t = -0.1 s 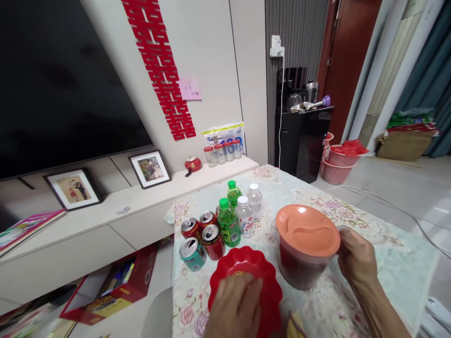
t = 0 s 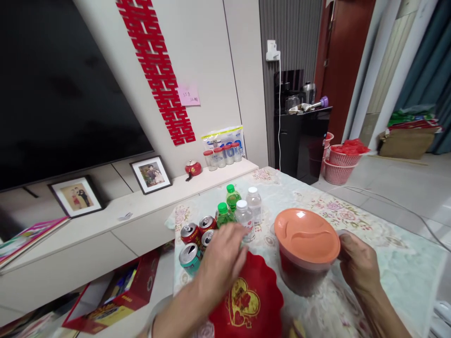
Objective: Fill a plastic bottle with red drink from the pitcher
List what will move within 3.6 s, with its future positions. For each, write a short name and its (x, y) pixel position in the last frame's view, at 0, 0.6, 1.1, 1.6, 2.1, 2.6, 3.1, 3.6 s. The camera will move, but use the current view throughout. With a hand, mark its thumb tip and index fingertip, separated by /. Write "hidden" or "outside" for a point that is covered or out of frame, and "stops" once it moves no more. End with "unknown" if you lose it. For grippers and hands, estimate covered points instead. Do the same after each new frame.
clear plastic bottle: (254, 205) (256, 208) (245, 193) (236, 298) (259, 302) (261, 306) (243, 290) (237, 287)
white bottle cap: (252, 191) (245, 184) (235, 176) (228, 285) (265, 315) (266, 307) (300, 314) (311, 318)
left hand: (242, 244)/(250, 231) (262, 195)/(260, 190) (240, 183)/(241, 170) (232, 291)/(229, 253) (268, 313)/(252, 278) (265, 307)/(257, 280) (258, 301)/(243, 271) (253, 295)/(237, 271)
right hand: (339, 233)/(332, 243) (338, 234)/(333, 247) (341, 235)/(336, 247) (346, 275)/(347, 268) (261, 319)/(255, 299) (271, 313)/(256, 297) (302, 324)/(282, 296) (304, 319)/(303, 308)

